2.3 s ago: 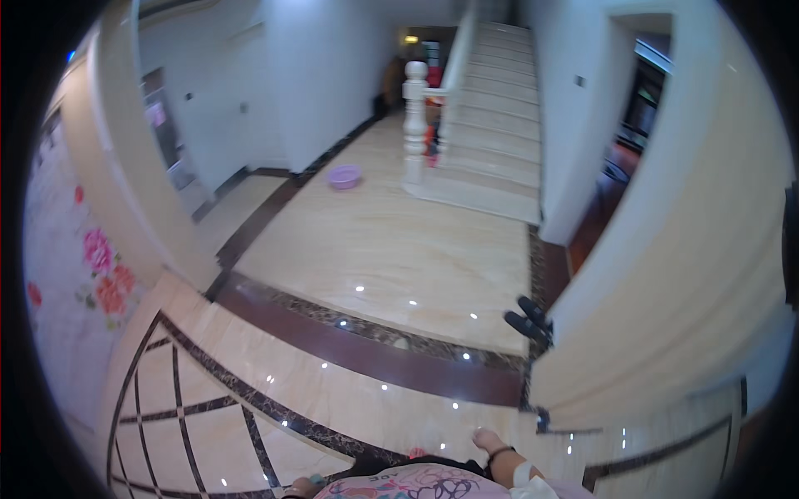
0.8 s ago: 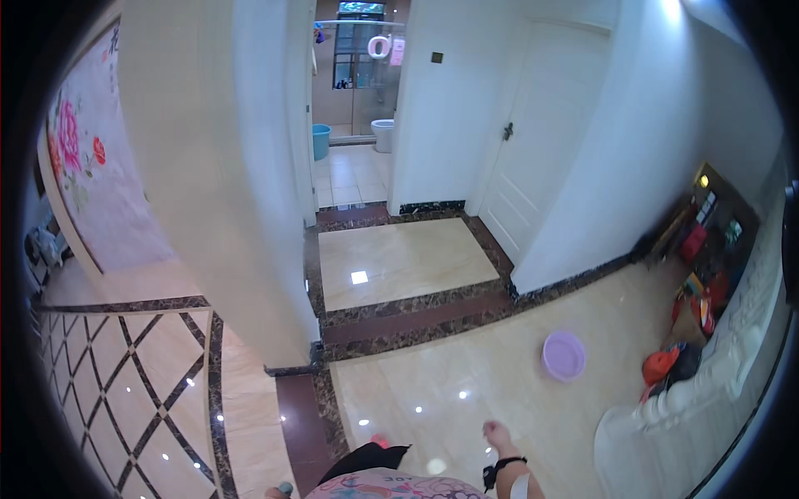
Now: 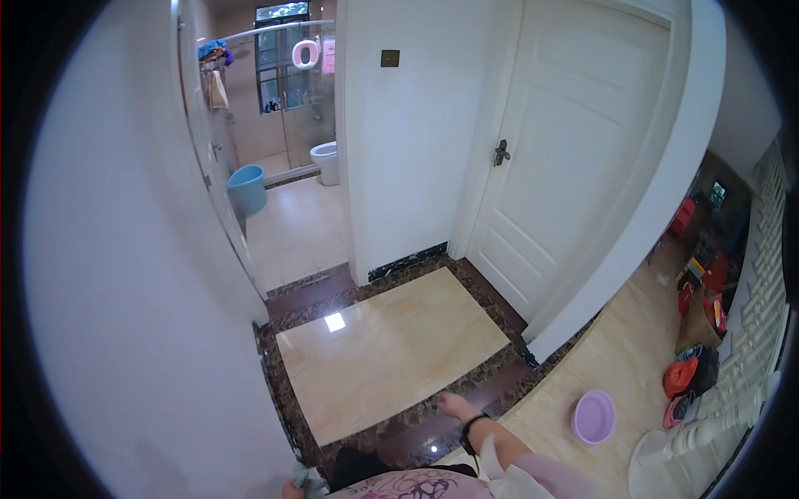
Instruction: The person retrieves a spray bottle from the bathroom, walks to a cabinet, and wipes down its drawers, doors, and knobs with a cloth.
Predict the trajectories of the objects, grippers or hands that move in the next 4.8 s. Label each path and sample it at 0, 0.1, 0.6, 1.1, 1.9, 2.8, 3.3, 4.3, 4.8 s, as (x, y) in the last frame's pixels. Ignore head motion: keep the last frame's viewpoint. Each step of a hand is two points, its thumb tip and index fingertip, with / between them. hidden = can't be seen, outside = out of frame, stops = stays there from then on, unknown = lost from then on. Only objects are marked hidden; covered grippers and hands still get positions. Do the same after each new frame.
white spray bottle: hidden hidden hidden hidden (420, 138) (408, 144) (312, 159) (264, 231) (232, 307)
light green cloth: (307, 480) (304, 464) (255, 351) (268, 255) (279, 182) (341, 162) (343, 172) (300, 248) hidden
left hand: (309, 486)/(303, 485) (303, 466)/(297, 465) (254, 344)/(252, 346) (264, 255)/(263, 255) (280, 182)/(279, 183) (338, 161)/(340, 163) (340, 168)/(343, 173) (302, 240)/(301, 248) (367, 280)/(366, 305)
right hand: (436, 403)/(438, 400) (407, 365)/(409, 362) (422, 347)/(425, 349) (325, 218)/(326, 219) (402, 154)/(406, 155) (411, 155)/(420, 154) (316, 167)/(316, 172) (263, 242)/(255, 247) (242, 318)/(233, 327)

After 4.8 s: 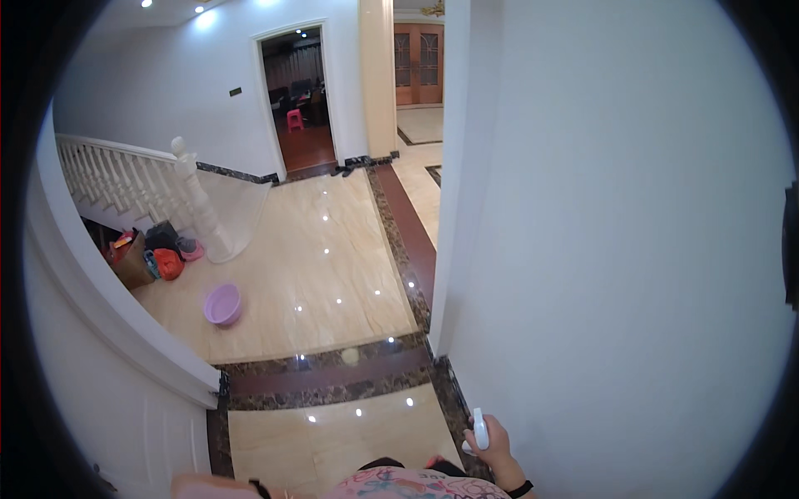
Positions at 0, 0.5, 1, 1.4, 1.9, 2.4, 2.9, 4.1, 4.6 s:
white spray bottle: (477, 435) (378, 274) (385, 190) (411, 164) (429, 163) (441, 162) (433, 140) (442, 119) hidden
light green cloth: hidden hidden hidden (344, 267) (340, 194) (368, 173) hidden (397, 120) (407, 110)
left hand: (311, 495)/(323, 476) (326, 409)/(329, 399) (330, 291)/(331, 286) (344, 267)/(333, 267) (341, 190)/(333, 194) (367, 170)/(362, 174) (376, 149)/(373, 151) (400, 120)/(397, 122) (406, 109)/(404, 111)
right hand: (465, 434)/(476, 420) (381, 280)/(382, 271) (389, 188)/(392, 181) (412, 163)/(413, 159) (451, 194)/(455, 192) (438, 166)/(442, 165) (431, 143)/(433, 144) (439, 121)/(441, 122) (442, 116)/(444, 116)

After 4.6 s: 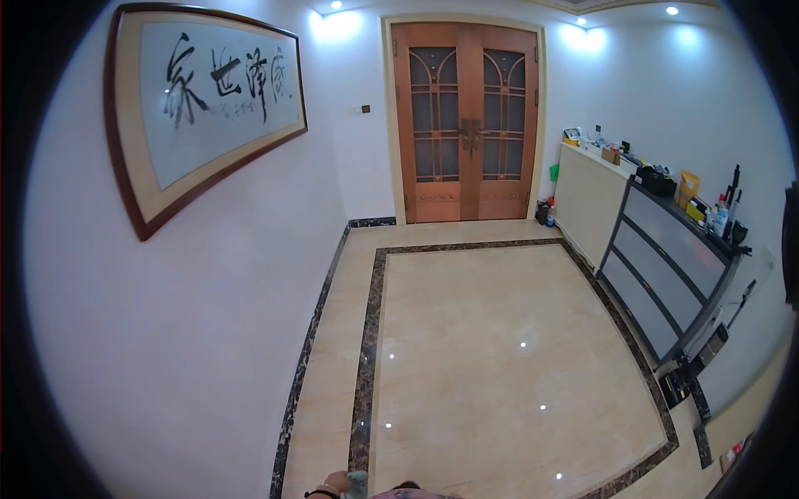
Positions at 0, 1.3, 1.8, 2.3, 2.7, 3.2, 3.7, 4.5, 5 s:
white spray bottle: hidden (538, 257) (555, 209) (594, 181) (606, 183) (608, 187) (596, 203) (577, 195) (570, 177)
light green cloth: (357, 483) hidden (475, 210) (509, 207) (529, 197) (551, 186) (532, 193) (516, 194) (510, 189)
left hand: (355, 480)/(351, 475) (448, 255)/(444, 258) (478, 209)/(477, 211) (508, 205)/(507, 205) (516, 199)/(515, 200) (550, 184)/(551, 184) (532, 191)/(532, 192) (515, 193)/(514, 193) (509, 188)/(509, 188)
right hand: outside/(524, 497) (531, 267)/(536, 263) (556, 218)/(560, 217) (599, 184)/(601, 186) (611, 187)/(613, 188) (614, 196)/(616, 197) (594, 211)/(596, 213) (579, 202)/(581, 204) (572, 182)/(574, 184)

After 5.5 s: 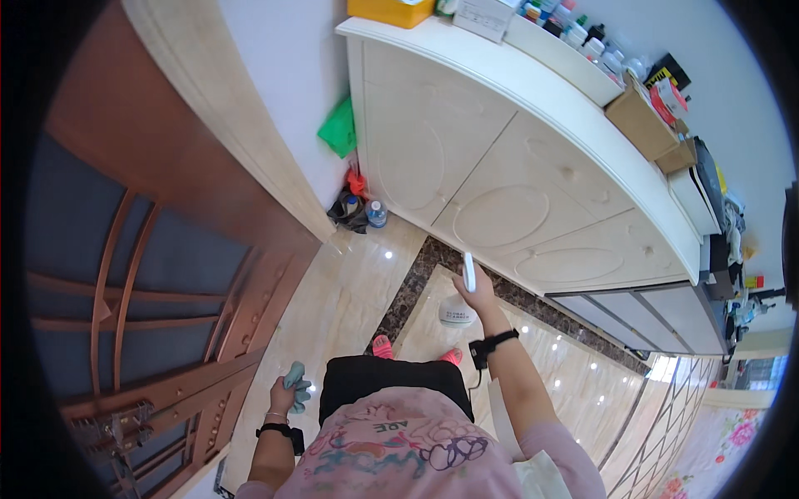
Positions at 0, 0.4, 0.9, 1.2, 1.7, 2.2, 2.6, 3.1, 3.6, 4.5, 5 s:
white spray bottle: (459, 299) (514, 350) (528, 351) (519, 342) (530, 350) stops
light green cloth: (297, 385) (355, 285) (450, 259) (469, 257) (504, 292) (652, 272) (636, 245) (610, 273) (583, 293) (650, 249) (684, 281)
left hand: (295, 385)/(291, 379) (353, 280)/(352, 273) (449, 250)/(447, 245) (467, 252)/(465, 250) (508, 288)/(512, 284) (587, 156)/(602, 137) (577, 129)/(593, 119) (568, 100)/(581, 90) (556, 75)/(569, 59) (566, 108)/(582, 99) (572, 119)/(589, 111)
right hand: (454, 279)/(462, 268) (522, 345)/(536, 344) (525, 351)/(530, 359) (520, 345)/(524, 355) (499, 300)/(513, 292) (642, 252)/(660, 266) (623, 249)/(637, 248) (595, 268)/(607, 271) (576, 277)/(580, 285) (632, 245)/(648, 249) (679, 260)/(691, 268)

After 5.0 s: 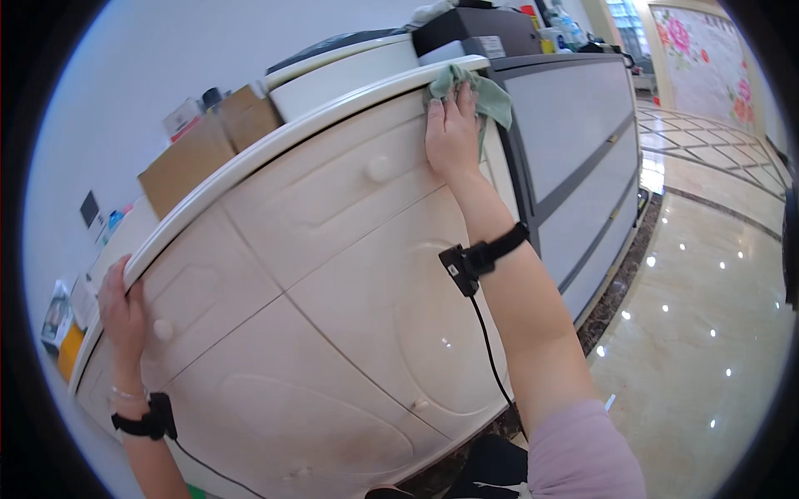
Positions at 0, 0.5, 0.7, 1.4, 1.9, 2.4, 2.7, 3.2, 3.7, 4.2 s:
light green cloth: (472, 95) (291, 222) (349, 171) (404, 166) (430, 126) (400, 192) (447, 168) (365, 188) (305, 223) (335, 154)
right hand: (424, 108)/(447, 82) (287, 251)/(287, 208) (332, 220)/(339, 176) (408, 174)/(411, 155) (415, 149)/(419, 128) (389, 219)/(392, 198) (408, 201)/(419, 182) (361, 223)/(368, 188) (332, 240)/(331, 208) (323, 187)/(323, 174)

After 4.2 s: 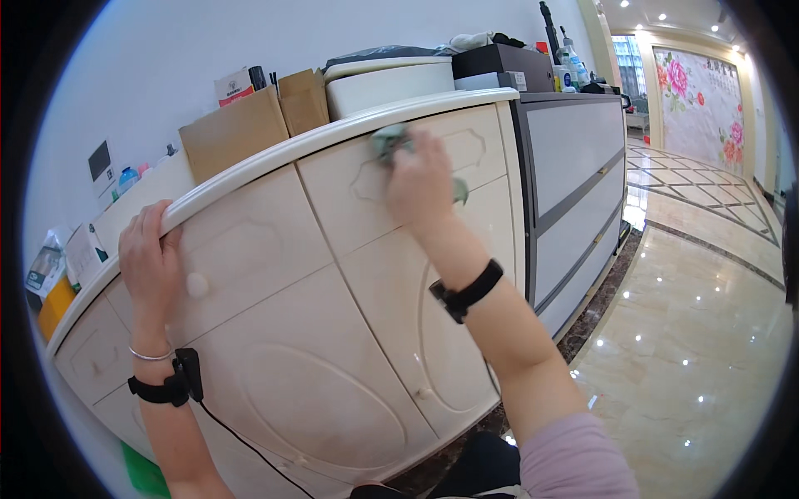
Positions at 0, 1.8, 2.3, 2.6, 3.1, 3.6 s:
light green cloth: (397, 147) (427, 194) (410, 191) (409, 190) (452, 165) (436, 183)
right hand: (382, 173)/(382, 162) (421, 212)/(423, 197) (410, 219)/(411, 201) (414, 209)/(416, 186) (450, 155)/(447, 140) (439, 201)/(437, 192)

